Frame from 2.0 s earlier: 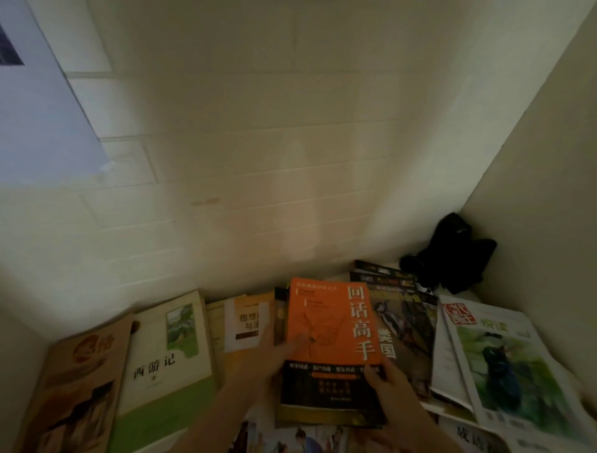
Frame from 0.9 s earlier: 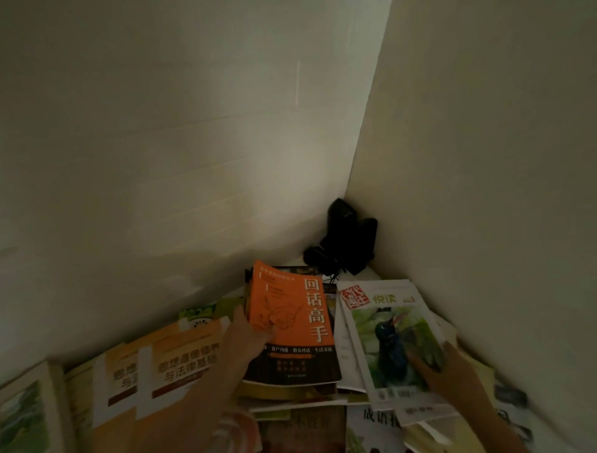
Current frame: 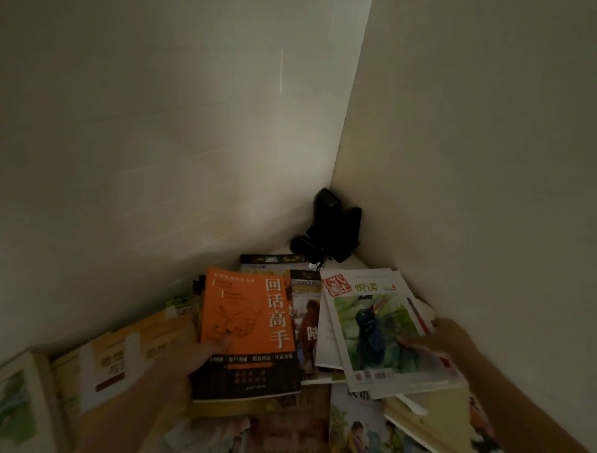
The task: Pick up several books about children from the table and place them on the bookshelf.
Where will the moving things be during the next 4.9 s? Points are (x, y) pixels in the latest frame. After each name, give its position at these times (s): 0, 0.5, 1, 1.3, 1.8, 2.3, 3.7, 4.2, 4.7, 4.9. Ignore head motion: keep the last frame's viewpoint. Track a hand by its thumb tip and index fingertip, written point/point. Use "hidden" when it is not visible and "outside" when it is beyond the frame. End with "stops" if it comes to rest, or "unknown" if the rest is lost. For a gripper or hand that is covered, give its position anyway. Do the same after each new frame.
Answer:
orange and black book: (246, 333) (262, 326) (209, 311) (209, 306) (207, 304) (157, 318) hidden hidden hidden hidden
magazine with blue bird cover: (381, 331) (384, 328) (261, 350) (262, 349) (255, 353) (198, 251) hidden hidden hidden hidden
white children's tongue diagnosis book: hidden hidden (367, 325) (360, 323) (338, 285) (229, 342) outside hidden hidden hidden
left hand: (245, 337)/(227, 315) (249, 325)/(233, 306) (244, 349)/(216, 328) (245, 348)/(211, 315) (227, 322)/(215, 318) (206, 360)/(182, 324) unknown
right hand: (392, 336)/(426, 332) (400, 328)/(403, 308) (306, 328)/(316, 319) (356, 342)/(392, 337) (372, 300)/(371, 293) (251, 357)/(266, 306) outside unknown

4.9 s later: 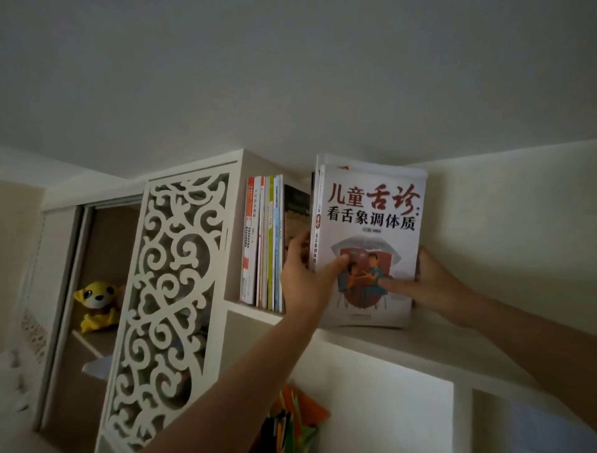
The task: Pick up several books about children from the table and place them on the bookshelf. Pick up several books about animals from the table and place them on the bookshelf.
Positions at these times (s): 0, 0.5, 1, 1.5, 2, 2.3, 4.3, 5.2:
magazine with blue bird cover: (359, 164) (323, 175) (292, 225) (291, 221) (294, 228) hidden hidden hidden
white children's tongue diagnosis book: (366, 248) (340, 250) (321, 251) (314, 247) (320, 248) (353, 275) hidden hidden
left hand: (347, 254)/(318, 232) (317, 270)/(292, 236) (304, 303)/(295, 243) (302, 307)/(296, 234) (314, 291)/(313, 248) outside outside unknown
right hand: (377, 283)/(385, 244) (357, 279)/(358, 250) (311, 274)/(326, 238) (298, 301)/(315, 238) (322, 285)/(315, 269) outside unknown

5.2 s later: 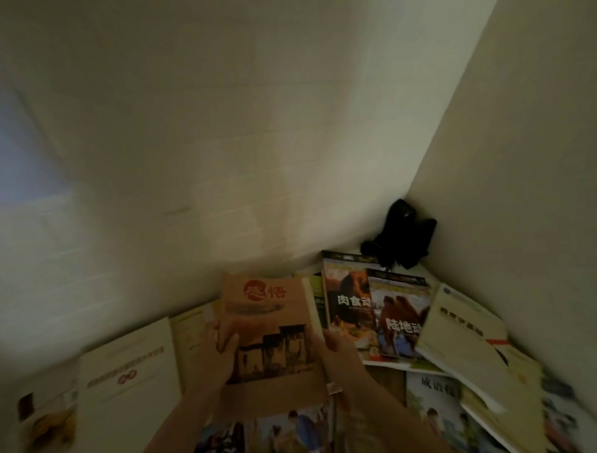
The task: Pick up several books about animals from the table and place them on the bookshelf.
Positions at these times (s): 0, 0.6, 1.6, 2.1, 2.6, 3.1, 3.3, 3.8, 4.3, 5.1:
brown book with houses on cover: (269, 344) (277, 333) (288, 338) (260, 301) (285, 403) (251, 388) (302, 385) (314, 404) (314, 405) (451, 381)
animal book with lion cover: (350, 304) (348, 305) (348, 279) (304, 338) (296, 337) (265, 307) (303, 310) (314, 340) (316, 341) (466, 248)
animal book with camel cover: (399, 318) (399, 318) (399, 318) (399, 318) (399, 318) (399, 318) (399, 318) (393, 318) (386, 298) (452, 317)
salad recipe book: hidden hidden hidden (347, 320) (345, 330) (335, 335) hidden hidden hidden (292, 319)
orange and white ethics textbook: (314, 365) (337, 376) hidden hidden hidden hidden hidden hidden hidden hidden
left hand: (235, 331)/(224, 325) (252, 315)/(241, 304) (258, 314)/(255, 315) (290, 336)/(273, 316) (270, 339)/(265, 314) (247, 307)/(245, 273) (285, 318)/(277, 293) (303, 339)/(287, 308) (301, 344)/(287, 311) (448, 305)/(432, 282)
right hand: (312, 332)/(307, 342) (353, 356)/(357, 353) (351, 301)/(355, 270) (351, 341)/(349, 353) (350, 332)/(347, 338) (352, 320)/(341, 334) (361, 307)/(340, 331) (398, 392)/(397, 357) (384, 337)/(378, 321) (516, 382)/(504, 389)

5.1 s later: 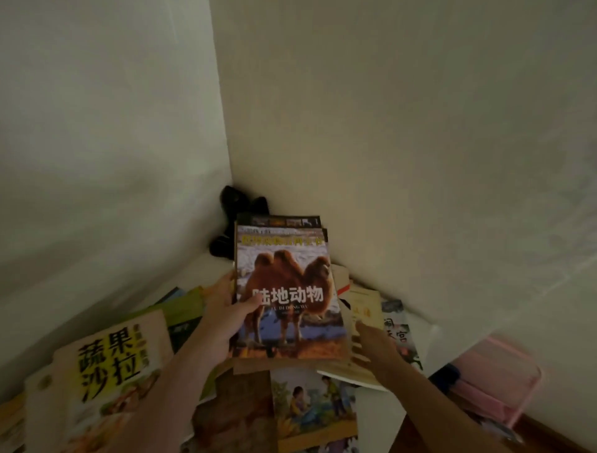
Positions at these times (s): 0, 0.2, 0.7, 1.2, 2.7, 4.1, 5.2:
brown book with houses on cover: (285, 365) (302, 372) (307, 369) (203, 413) (6, 338) hidden hidden
animal book with lion cover: (280, 220) (301, 259) (324, 252) (182, 233) (66, 327) hidden hidden
animal book with camel cover: (287, 292) (305, 318) (316, 310) (202, 318) (45, 394) hidden hidden
left hand: (264, 290)/(250, 269) (285, 310)/(263, 288) (297, 304)/(278, 277) (186, 331)/(159, 301) (36, 419)/outside unknown
right hand: (355, 323)/(351, 332) (350, 315)/(342, 332) (333, 307)/(339, 311) (219, 290)/(233, 283) (104, 384)/(120, 354) unknown

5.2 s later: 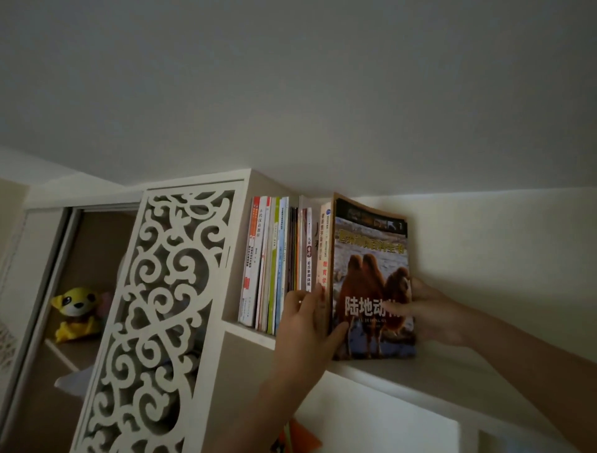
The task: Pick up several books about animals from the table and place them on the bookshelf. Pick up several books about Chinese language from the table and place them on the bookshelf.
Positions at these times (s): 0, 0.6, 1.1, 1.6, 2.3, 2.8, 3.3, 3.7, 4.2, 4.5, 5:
brown book with houses on cover: (333, 266) (327, 270) (327, 271) (365, 302) hidden hidden hidden hidden hidden hidden hidden
animal book with camel cover: (371, 283) (350, 278) (350, 278) (396, 312) hidden hidden hidden hidden hidden hidden hidden
cream education textbook with red stripe: (325, 257) (320, 257) (322, 260) (359, 302) hidden hidden hidden hidden hidden hidden hidden
left hand: (346, 321)/(321, 281) (328, 306)/(324, 266) (319, 343)/(325, 291) (442, 437)/(454, 419) outside outside unknown
right hand: (379, 310)/(380, 283) (340, 294)/(357, 260) (322, 334)/(341, 261) outside/(461, 444) unknown

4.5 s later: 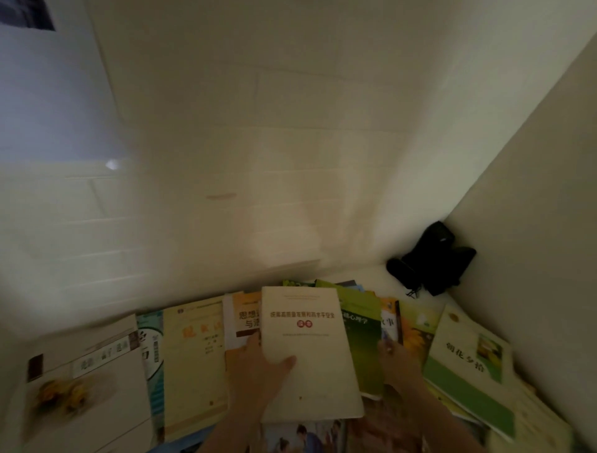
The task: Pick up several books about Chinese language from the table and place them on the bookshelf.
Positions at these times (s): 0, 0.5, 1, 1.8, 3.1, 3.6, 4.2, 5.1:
white book with red title: (310, 353) (308, 352) (306, 361) hidden hidden (321, 285) (346, 295) hidden
green and white Journey to the West book: hidden hidden hidden hidden hidden (321, 273) (350, 284) hidden
green psychology book with orange flower: (360, 336) (363, 334) (377, 304) (309, 356) (331, 411) (322, 295) (342, 304) hidden
pale yellow Modern Chinese textbook: (195, 366) (195, 366) (195, 366) (195, 365) (329, 346) (322, 331) (333, 336) hidden
left hand: (295, 353)/(264, 330) (291, 362)/(268, 343) (269, 341)/(272, 335) (194, 354)/(168, 360) (315, 337)/(290, 342) (286, 340)/(266, 292) (300, 343)/(285, 292) unknown
right hand: (379, 341)/(380, 347) (368, 349)/(367, 347) (417, 307)/(409, 318) (290, 383)/(305, 327) (332, 353)/(342, 342) (313, 360)/(327, 320) (321, 354)/(334, 333) unknown

